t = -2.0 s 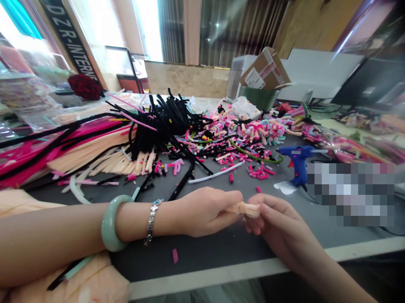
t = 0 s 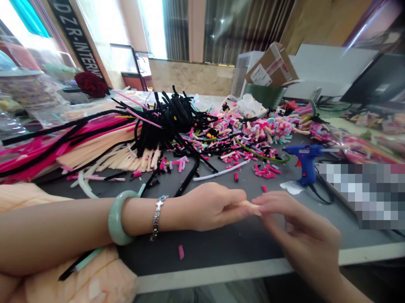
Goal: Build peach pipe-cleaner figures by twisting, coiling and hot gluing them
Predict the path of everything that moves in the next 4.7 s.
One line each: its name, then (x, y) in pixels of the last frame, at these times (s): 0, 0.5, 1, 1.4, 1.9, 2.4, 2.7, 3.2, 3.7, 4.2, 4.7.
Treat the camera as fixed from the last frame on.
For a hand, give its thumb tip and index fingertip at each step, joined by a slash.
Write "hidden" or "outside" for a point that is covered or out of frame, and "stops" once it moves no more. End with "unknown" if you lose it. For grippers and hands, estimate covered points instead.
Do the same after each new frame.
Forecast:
left hand: (252, 214)/(236, 215) (250, 216)/(234, 215) (249, 208)/(236, 211) (248, 210)/(234, 212) (248, 213)/(233, 213) (250, 217)/(232, 214) (255, 223)/(234, 214) (252, 222)/(234, 217) stops
right hand: (261, 214)/(259, 214) (259, 214)/(257, 215) (260, 208)/(253, 202) (260, 211)/(255, 211) (257, 216)/(256, 216) (255, 219)/(254, 220) (255, 217)/(253, 220) (255, 219)/(252, 220) (255, 220)/(250, 219) (258, 220)/(253, 217) (255, 217)/(254, 219)

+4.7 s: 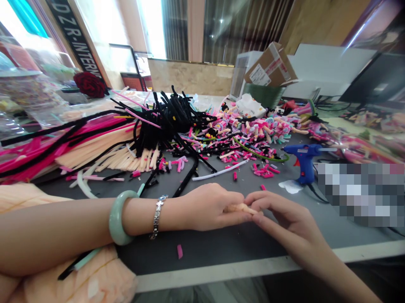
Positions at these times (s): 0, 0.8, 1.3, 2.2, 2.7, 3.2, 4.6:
peach pipe-cleaner figure: (239, 208) (240, 210) (239, 209) (239, 209) (236, 197) stops
left hand: (251, 219)/(230, 215) (249, 221)/(234, 216) (251, 222)/(232, 215) (249, 219)/(230, 215) (252, 207)/(227, 208) (245, 208)/(226, 208) (246, 208)/(227, 208)
right hand: (254, 216)/(252, 218) (256, 216)/(258, 220) (256, 215)/(254, 218) (253, 215)/(247, 212) (259, 211)/(256, 200) (257, 206)/(251, 202) (257, 207)/(248, 201)

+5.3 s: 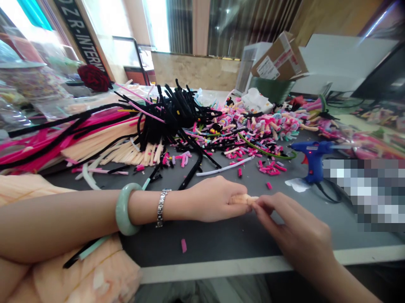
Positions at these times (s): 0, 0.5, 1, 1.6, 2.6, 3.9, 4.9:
peach pipe-cleaner figure: (242, 199) (243, 195) (242, 196) (242, 197) (243, 198) (242, 210) (242, 210)
left hand: (252, 207)/(232, 206) (253, 205)/(232, 203) (254, 205)/(232, 205) (253, 207)/(233, 206) (254, 208)/(232, 207) (254, 231)/(233, 218) (255, 233)/(235, 219)
right hand: (260, 204)/(259, 206) (260, 201)/(262, 193) (260, 204)/(254, 198) (264, 202)/(256, 201) (263, 205)/(256, 201) (260, 227)/(255, 231) (257, 222)/(257, 231)

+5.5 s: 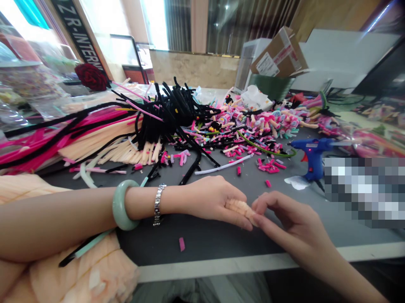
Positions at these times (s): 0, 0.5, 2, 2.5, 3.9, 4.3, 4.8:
peach pipe-cleaner figure: (240, 208) (241, 206) (241, 205) (243, 206) (240, 200) (240, 196) (241, 201)
left hand: (256, 232)/(228, 213) (257, 229)/(225, 211) (257, 222)/(226, 211) (252, 219)/(228, 213) (253, 213)/(228, 211) (253, 210)/(226, 206) (252, 215)/(227, 210)
right hand: (257, 214)/(258, 220) (258, 209)/(257, 213) (257, 211)/(259, 196) (255, 220)/(256, 198) (263, 215)/(255, 213) (264, 208)/(256, 209) (258, 215)/(256, 217)

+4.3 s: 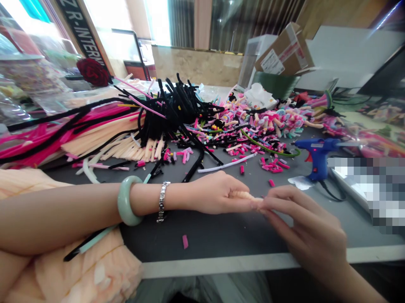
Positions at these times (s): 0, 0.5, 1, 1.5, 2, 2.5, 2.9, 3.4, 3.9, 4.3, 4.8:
peach pipe-cleaner figure: (244, 195) (245, 200) (245, 203) (245, 197) (246, 197) (245, 201) (245, 204) (244, 203) (244, 204) (244, 202) (245, 198)
left hand: (259, 209)/(230, 205) (257, 215)/(231, 209) (258, 218)/(230, 210) (259, 211)/(232, 207) (259, 207)/(232, 206) (258, 221)/(236, 211) (253, 221)/(236, 212) (257, 221)/(237, 212) (255, 223)/(237, 213) (258, 223)/(233, 210) (259, 216)/(237, 209)
right hand: (269, 208)/(262, 208) (263, 215)/(261, 216) (259, 217)/(264, 216) (259, 215)/(262, 210) (261, 217)/(263, 206) (273, 213)/(272, 204) (266, 220)/(270, 213) (267, 214)/(268, 211) (266, 217)/(268, 213) (268, 212)/(271, 214) (271, 209)/(266, 207)

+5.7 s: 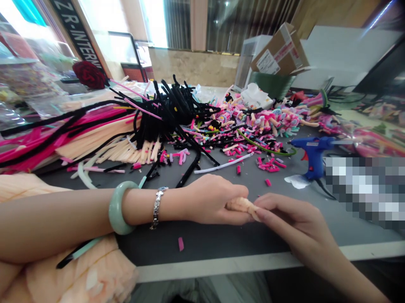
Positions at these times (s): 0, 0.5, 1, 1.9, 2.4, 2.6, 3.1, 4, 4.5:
peach pipe-cleaner figure: (242, 205) (237, 198) (232, 191) (240, 197) (248, 194) (248, 192) (250, 193) (233, 197) (231, 192)
left hand: (251, 219)/(236, 208) (254, 214)/(250, 217) (255, 228)/(252, 228) (258, 214)/(263, 209) (253, 210)/(263, 205) (256, 210)/(263, 205) (259, 210)/(265, 207) (255, 209)/(259, 210) (252, 214)/(260, 216)
right hand: (257, 211)/(255, 222) (258, 210)/(252, 216) (259, 208)/(252, 217) (264, 202)/(259, 215) (261, 210)/(257, 202) (262, 209)/(256, 201) (264, 206)/(260, 203) (262, 206)/(273, 207) (263, 209)/(271, 215)

